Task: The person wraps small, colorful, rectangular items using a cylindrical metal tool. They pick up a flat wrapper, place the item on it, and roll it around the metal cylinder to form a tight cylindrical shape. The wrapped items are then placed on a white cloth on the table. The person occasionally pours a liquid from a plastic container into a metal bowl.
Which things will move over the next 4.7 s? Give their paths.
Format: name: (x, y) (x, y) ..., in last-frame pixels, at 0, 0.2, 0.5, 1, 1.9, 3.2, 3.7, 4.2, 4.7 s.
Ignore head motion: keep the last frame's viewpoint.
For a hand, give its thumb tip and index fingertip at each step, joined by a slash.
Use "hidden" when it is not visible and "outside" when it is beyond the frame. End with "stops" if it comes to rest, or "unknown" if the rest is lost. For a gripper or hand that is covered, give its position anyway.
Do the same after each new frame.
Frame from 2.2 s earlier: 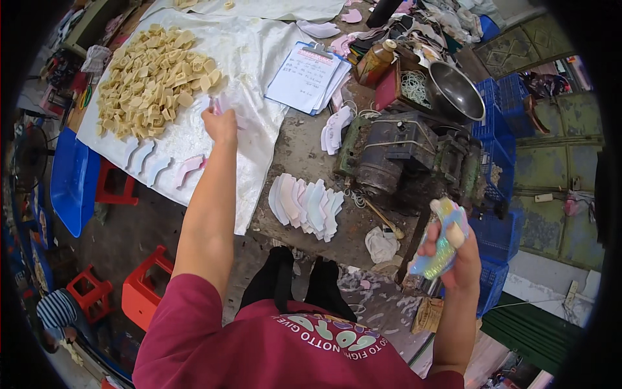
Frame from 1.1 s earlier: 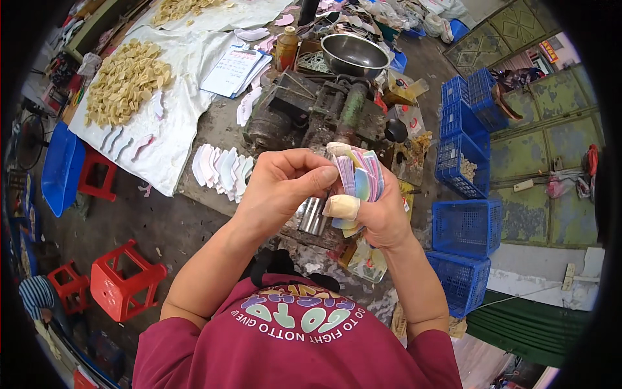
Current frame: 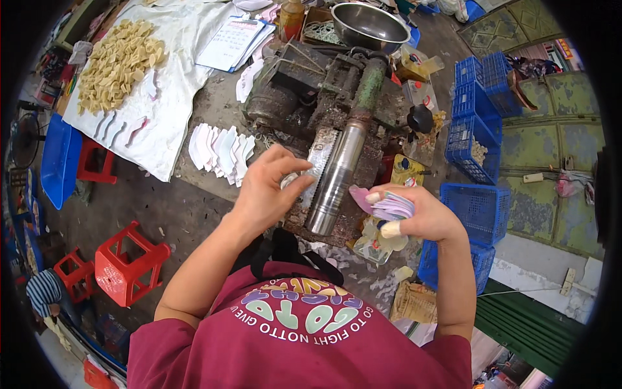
stack of colorful curved pieces: (393, 205) (388, 193) (418, 204) (388, 183) (417, 220) (373, 182) (395, 192) (397, 207) (418, 200)
pink curved piece: (363, 198) (352, 191) (245, 139) hidden hidden hidden hidden hidden hidden
pink curved piece: hidden hidden hidden hidden hidden hidden (357, 190) (363, 195) (235, 136)
left hand: (305, 180)/(309, 164) (319, 182)/(316, 172) (224, 127)/(222, 128) (231, 160)/(232, 144) (362, 182)/(356, 187) (253, 164)/(251, 152) (347, 188)/(350, 191) (307, 177)/(310, 163) (212, 128)/(212, 129)
right hand: (385, 234)/(373, 201) (378, 219)/(367, 183) (422, 203)/(406, 170) (373, 198)/(375, 148) (409, 244)/(388, 190) (359, 205)/(358, 151) (372, 210)/(371, 162) (394, 232)/(376, 200) (425, 194)/(406, 164)

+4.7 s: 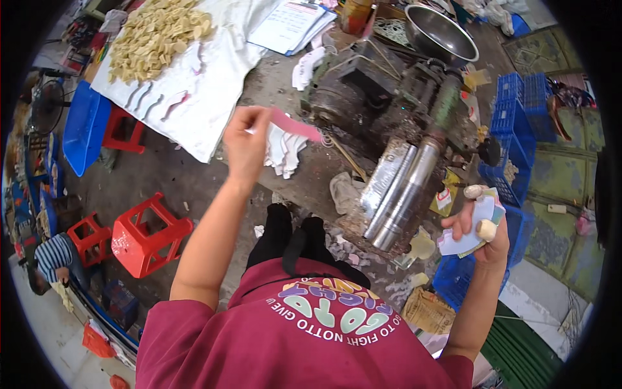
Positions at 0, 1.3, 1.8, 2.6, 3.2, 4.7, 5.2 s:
stack of colorful curved pieces: (474, 229) (482, 237) (445, 218) (447, 204) (482, 210) (462, 231) (437, 198)
lavender curved piece: hidden hidden hidden hidden (432, 207) (247, 104) hidden
left hand: (268, 114)/(268, 115) (415, 194)/(416, 195) (373, 189)/(374, 177) (273, 152)/(276, 133) (422, 192)/(420, 193) (242, 109)/(240, 106) (368, 190)/(374, 182)
right hand: (483, 226)/(467, 190) (472, 251)/(466, 203) (434, 241)/(421, 202) (436, 224)/(431, 171) (467, 217)/(471, 176) (471, 236)/(457, 191) (407, 224)/(417, 165)

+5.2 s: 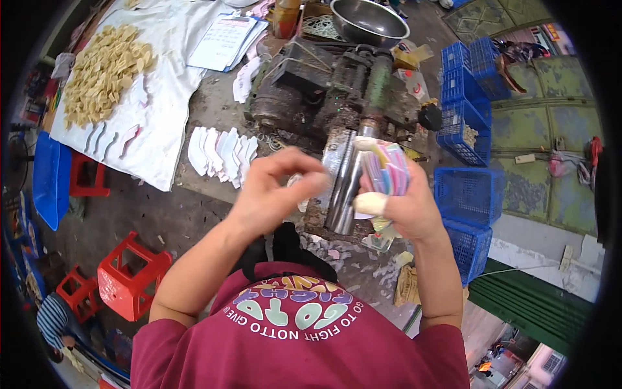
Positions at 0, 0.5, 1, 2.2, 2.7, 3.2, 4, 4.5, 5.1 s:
stack of colorful curved pieces: (385, 175) (440, 174) (403, 196) (394, 183) (424, 211) (410, 185) (392, 179) (397, 194) (428, 211)
pink curved piece: hidden (362, 176) (373, 192) hidden hidden hidden hidden hidden hidden
iridescent yellow curved piece: hidden hidden hidden (371, 178) (381, 186) (332, 178) hidden hidden hidden
left hand: (318, 182)/(322, 174) (345, 159)/(349, 164) (324, 181)/(323, 166) (373, 183)/(374, 185) (369, 192)/(368, 188) (317, 172)/(315, 168) (288, 168)/(287, 161) (378, 193)/(377, 196) (373, 190)/(371, 183)
right hand: (360, 205)/(360, 149) (436, 175)/(430, 142) (399, 222)/(380, 191) (367, 216)/(365, 158) (416, 237)/(395, 188) (408, 207)/(388, 173) (375, 206)/(366, 158) (381, 234)/(357, 160) (423, 231)/(398, 190)

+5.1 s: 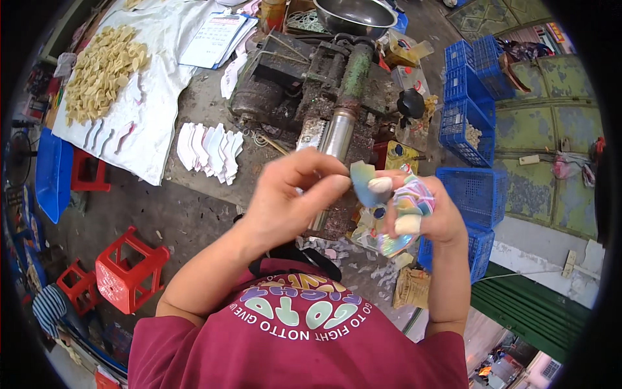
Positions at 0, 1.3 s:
stack of colorful curved pieces: (408, 207) (351, 150)
left hand: (344, 183)/(343, 174) (126, 137)/(122, 125)
right hand: (401, 229)/(376, 183) (359, 142)/(343, 119)

